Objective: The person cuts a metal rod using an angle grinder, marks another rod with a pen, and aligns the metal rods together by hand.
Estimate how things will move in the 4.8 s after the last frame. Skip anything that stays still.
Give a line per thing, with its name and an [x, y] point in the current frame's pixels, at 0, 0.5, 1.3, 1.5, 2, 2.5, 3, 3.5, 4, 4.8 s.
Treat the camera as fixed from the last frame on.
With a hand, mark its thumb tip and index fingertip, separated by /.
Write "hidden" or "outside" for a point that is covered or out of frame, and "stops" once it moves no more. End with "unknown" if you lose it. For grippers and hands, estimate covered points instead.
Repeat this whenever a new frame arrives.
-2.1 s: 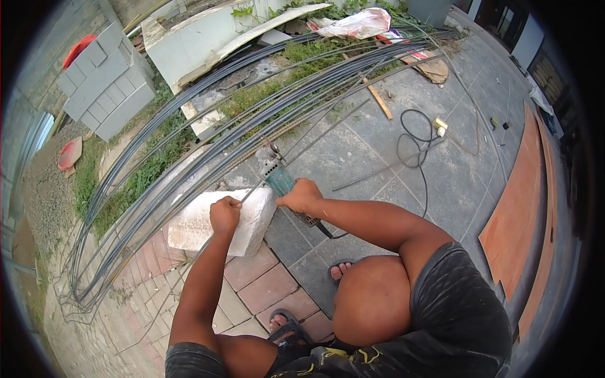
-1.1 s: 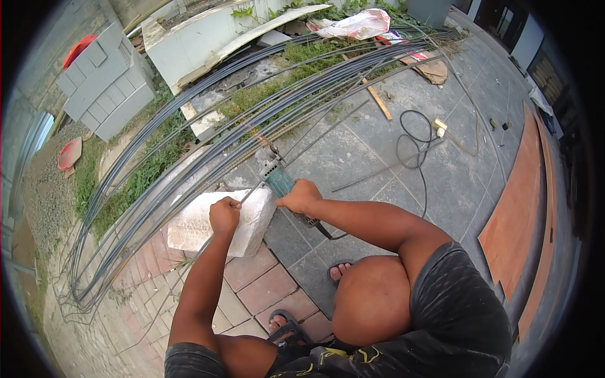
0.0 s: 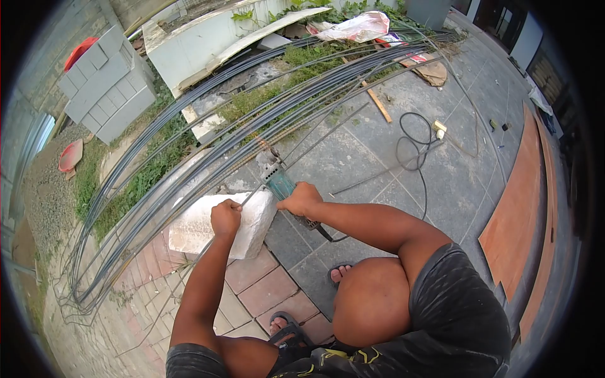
teal angle grinder: [281, 184] [281, 185] [281, 185] [281, 185] [280, 186] [280, 186] [279, 185] [281, 186] [281, 184] [294, 167]
right hand: [280, 207]/[296, 197] [280, 208]/[297, 194] [280, 206]/[296, 196] [280, 207]/[296, 196] [280, 207]/[296, 198] [280, 207]/[295, 200] [278, 208]/[294, 198] [279, 208]/[295, 198] [280, 206]/[296, 198] [289, 190]/[305, 180]

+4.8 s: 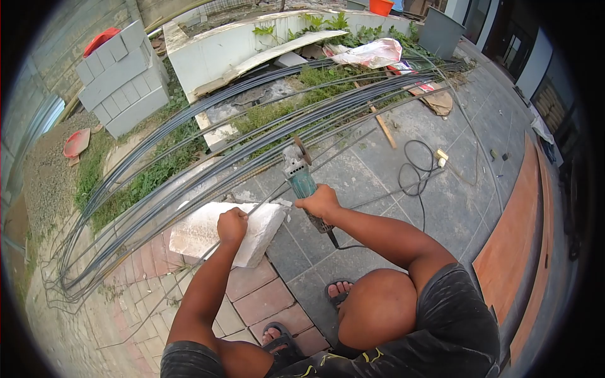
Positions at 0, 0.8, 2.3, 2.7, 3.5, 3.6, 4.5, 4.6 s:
teal angle grinder: [302, 183] [398, 181] [439, 198] [441, 203] [432, 225] stops
long metal rod: [252, 211] [228, 231] [228, 231] [228, 231] [231, 233] [234, 232] [230, 231] [224, 230]
short metal rod: [329, 148] [314, 152] [314, 152] [314, 152] [325, 150] [325, 149] [368, 117] [366, 110]
left hand: [243, 217]/[243, 217] [351, 217]/[354, 200] [358, 248]/[353, 244] [357, 247]/[351, 246] [245, 234]/[227, 230] [245, 242]/[229, 234] [221, 242]/[219, 243] [214, 242]/[213, 243]
right hand: [297, 204]/[312, 197] [382, 218]/[388, 215] [422, 235]/[441, 233] [420, 239]/[441, 234] [437, 214]/[458, 208] [418, 185]/[436, 169] [351, 127]/[358, 121] [354, 120]/[363, 114]

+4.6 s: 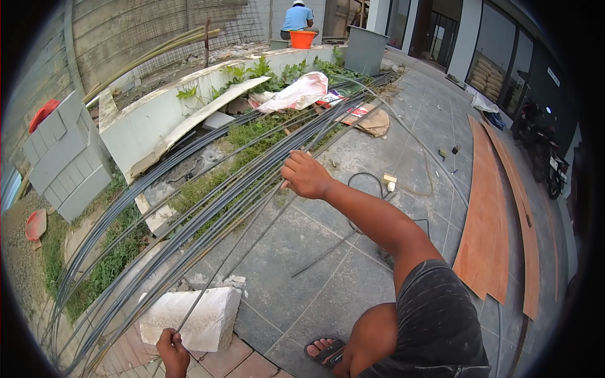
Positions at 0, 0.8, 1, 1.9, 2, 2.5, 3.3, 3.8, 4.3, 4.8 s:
long metal rod: [185, 320] [124, 289] [141, 287] [222, 287] [198, 324] [173, 359] [179, 353] [199, 318] [202, 314] [261, 251]
short metal rod: [299, 161] [246, 207] [264, 192] [278, 185] [272, 186] [240, 268] [239, 260] [238, 260] [243, 255] [296, 200]
left hand: [178, 336]/[178, 337] [119, 313]/[121, 323] [135, 311]/[135, 321] [223, 295]/[220, 295] [223, 293]/[219, 292] [125, 337]/[126, 337] [206, 322]/[202, 319] [201, 328]/[198, 326] [201, 326]/[199, 325] [265, 265]/[262, 270]
right hand: [282, 186]/[290, 177] [260, 222]/[273, 224] [273, 206]/[284, 212] [281, 202]/[280, 196] [273, 210]/[271, 202] [247, 270]/[223, 268] [218, 318]/[217, 312] [218, 312]/[217, 307] [224, 312]/[226, 308] [292, 245]/[293, 237]

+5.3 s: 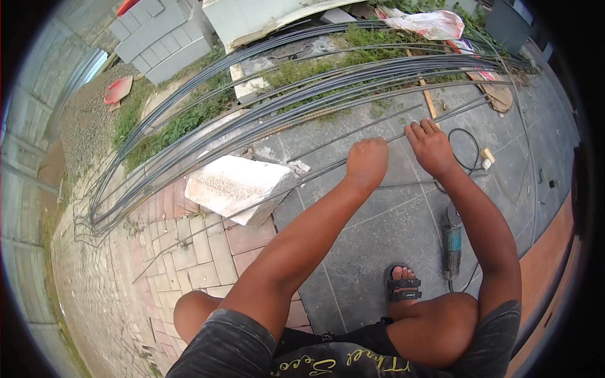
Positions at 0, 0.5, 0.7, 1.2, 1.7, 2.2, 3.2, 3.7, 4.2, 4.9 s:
long metal rod: [288, 189] [305, 181] [326, 168] [339, 160] [346, 154] [372, 127] [350, 129] [349, 134] [346, 137] [336, 164]
short metal rod: [394, 138] [420, 137] [417, 129] [415, 127] [419, 127] [426, 116] [411, 109] [410, 116] [408, 116] [419, 123]
blue pen: [542, 203] [542, 203] [542, 203] [542, 203] [542, 203] [542, 203] [543, 201] [542, 202] [542, 194] [544, 217]
left hand: [377, 150]/[376, 150] [409, 147]/[409, 148] [403, 139]/[403, 137] [402, 136]/[402, 135] [407, 135]/[404, 135] [403, 132]/[398, 130] [401, 130]/[396, 129] [403, 133]/[398, 132] [397, 134]/[391, 131] [402, 136]/[404, 132]
right hand: [415, 140]/[410, 126] [436, 138]/[431, 127] [433, 131]/[429, 123] [430, 130]/[426, 124] [429, 130]/[428, 129] [520, 185]/[522, 191] [526, 206]/[540, 198] [526, 208]/[540, 198] [527, 207]/[540, 201] [543, 219]/[544, 223]

